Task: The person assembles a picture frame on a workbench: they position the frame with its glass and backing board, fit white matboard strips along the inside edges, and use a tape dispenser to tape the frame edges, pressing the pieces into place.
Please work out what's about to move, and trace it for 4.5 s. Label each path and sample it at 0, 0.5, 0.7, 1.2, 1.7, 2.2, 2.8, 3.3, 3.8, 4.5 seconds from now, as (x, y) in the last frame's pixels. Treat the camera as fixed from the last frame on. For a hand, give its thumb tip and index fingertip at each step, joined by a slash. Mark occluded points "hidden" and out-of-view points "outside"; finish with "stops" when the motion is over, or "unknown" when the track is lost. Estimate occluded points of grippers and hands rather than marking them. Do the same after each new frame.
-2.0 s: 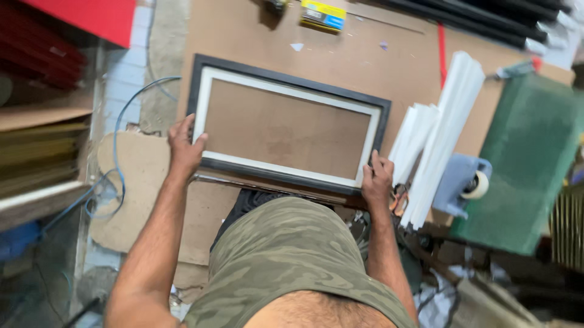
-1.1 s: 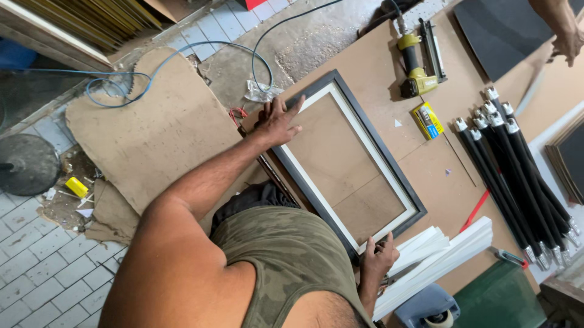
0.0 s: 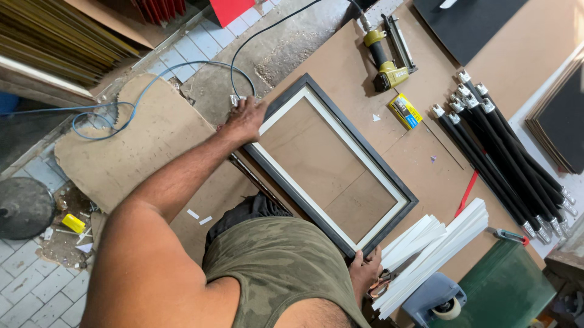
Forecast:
long white matboard strip: hidden hidden hidden hidden hidden (481, 294) (324, 197) (316, 200) (309, 199) (310, 202)
left hand: (260, 131)/(267, 104) (309, 114)/(314, 86) (307, 125)/(314, 90) (243, 160)/(252, 121) (263, 170)/(258, 124) (356, 260)/(374, 236) (280, 161)/(285, 150) (262, 151)/(266, 148) (252, 159)/(258, 150) (251, 153)/(257, 145)
right hand: (361, 250)/(380, 246) (359, 252)/(377, 243) (355, 252)/(380, 250) (357, 265)/(370, 269) (374, 300)/(397, 306) outside (376, 251)/(379, 250) (370, 259)/(374, 253) (359, 260)/(370, 255) (368, 258)/(372, 256)

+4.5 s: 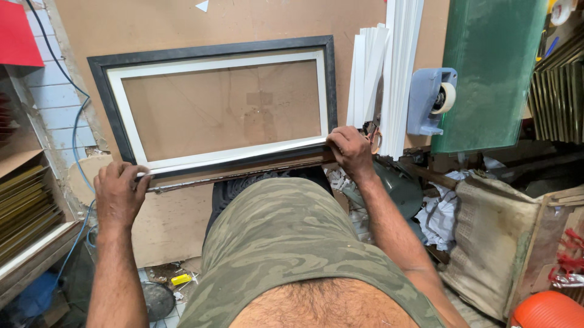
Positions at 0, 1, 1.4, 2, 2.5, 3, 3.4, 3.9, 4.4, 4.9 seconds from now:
long white matboard strip: hidden hidden hidden (410, 55) (124, 36) (182, 80) (216, 65) (219, 63) (217, 58) (211, 61)
left hand: (149, 177)/(143, 167) (150, 182)/(146, 176) (159, 166)/(123, 151) (204, 129)/(201, 118) (179, 67)/(186, 60) (151, 79)/(154, 78) (111, 73)/(89, 62) (125, 86)/(120, 74) (124, 92)/(97, 64) (123, 122)/(95, 109)
right hand: (329, 140)/(330, 137) (327, 152)/(333, 143) (398, 150)/(407, 153) (393, 144)/(396, 142) (329, 110)/(327, 102) (301, 86)/(300, 84) (321, 69)/(321, 63) (320, 68)/(317, 55) (322, 71)/(337, 45) (359, 101)/(372, 102)

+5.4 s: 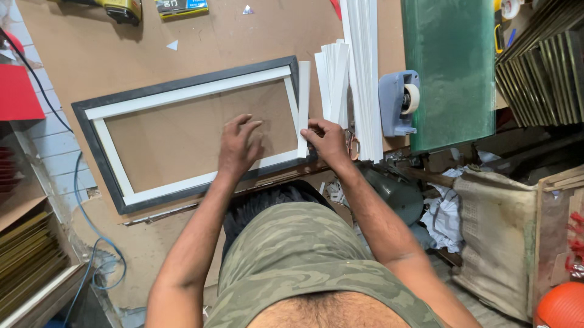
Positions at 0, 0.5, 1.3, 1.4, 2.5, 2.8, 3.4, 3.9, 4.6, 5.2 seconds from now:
left hand: (259, 138)/(256, 123) (293, 137)/(293, 114) (293, 135)/(296, 113) (293, 136)/(296, 113) (293, 117)/(286, 98) (286, 93)/(274, 80) (287, 94)/(273, 81) (287, 94)/(275, 75) (283, 90)/(286, 66) (287, 90)/(282, 63)
right hand: (303, 131)/(306, 124) (300, 130)/(309, 126) (406, 118)/(404, 124) (409, 117)/(405, 122) (373, 136)/(372, 138) (320, 89)/(316, 84) (279, 72)/(281, 56) (288, 71)/(302, 46) (405, 125)/(404, 128) (401, 132)/(400, 135)

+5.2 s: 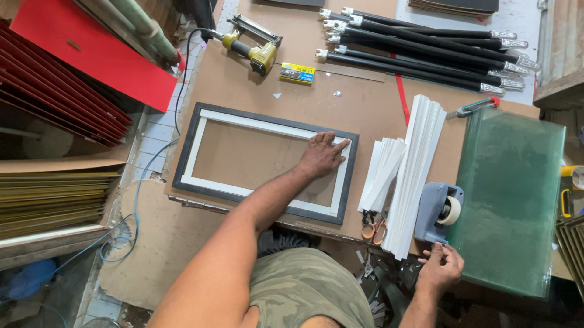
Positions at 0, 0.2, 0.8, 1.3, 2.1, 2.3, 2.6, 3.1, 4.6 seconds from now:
left hand: (345, 159)/(350, 139) (346, 159)/(348, 135) (327, 199)/(340, 188) (323, 212)/(337, 199) (323, 212)/(338, 198) (324, 211)/(338, 198) (330, 212)/(339, 198) (361, 201)/(357, 191) (307, 200)/(306, 193)
right hand: (437, 243)/(436, 246) (439, 244)/(441, 244) (377, 238)/(375, 238) (337, 215)/(344, 204) (332, 217)/(351, 206) (334, 218)/(356, 212) (394, 219)/(410, 226) (446, 234)/(441, 236) (316, 180)/(337, 166)

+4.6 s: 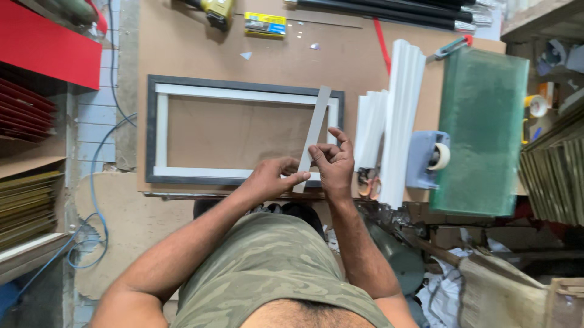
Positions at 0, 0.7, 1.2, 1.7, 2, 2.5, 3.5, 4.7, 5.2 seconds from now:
short white matboard strip: (312, 138) (165, 128) (163, 128) stops
left hand: (307, 173)/(303, 164) outside (96, 139)/(93, 126) (165, 166)/(167, 145) (166, 173)/(168, 145) (168, 170)/(169, 148) (167, 168)/(169, 147) (161, 180)/(136, 171) (182, 167)/(159, 152)
right hand: (311, 148)/(329, 129) (167, 135)/(183, 116) (168, 136)/(187, 117) (174, 184)/(172, 167) (176, 185)/(174, 168) (170, 181)/(173, 169) (177, 174)/(194, 157) (442, 176)/(434, 180) (425, 187)/(423, 187)

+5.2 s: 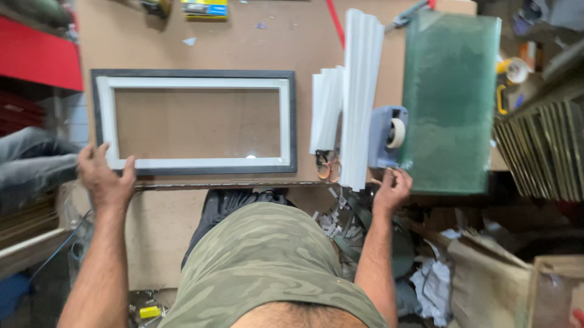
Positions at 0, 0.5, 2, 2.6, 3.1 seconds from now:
left hand: (132, 160)/(105, 146) (140, 126)/(120, 109) (155, 114)/(120, 90) (150, 114)/(117, 89) (147, 112)/(109, 85)
right hand: (389, 166)/(388, 166) (389, 172)/(392, 174) (99, 79)/(89, 59) (113, 87)/(94, 71) (145, 97)/(118, 78)

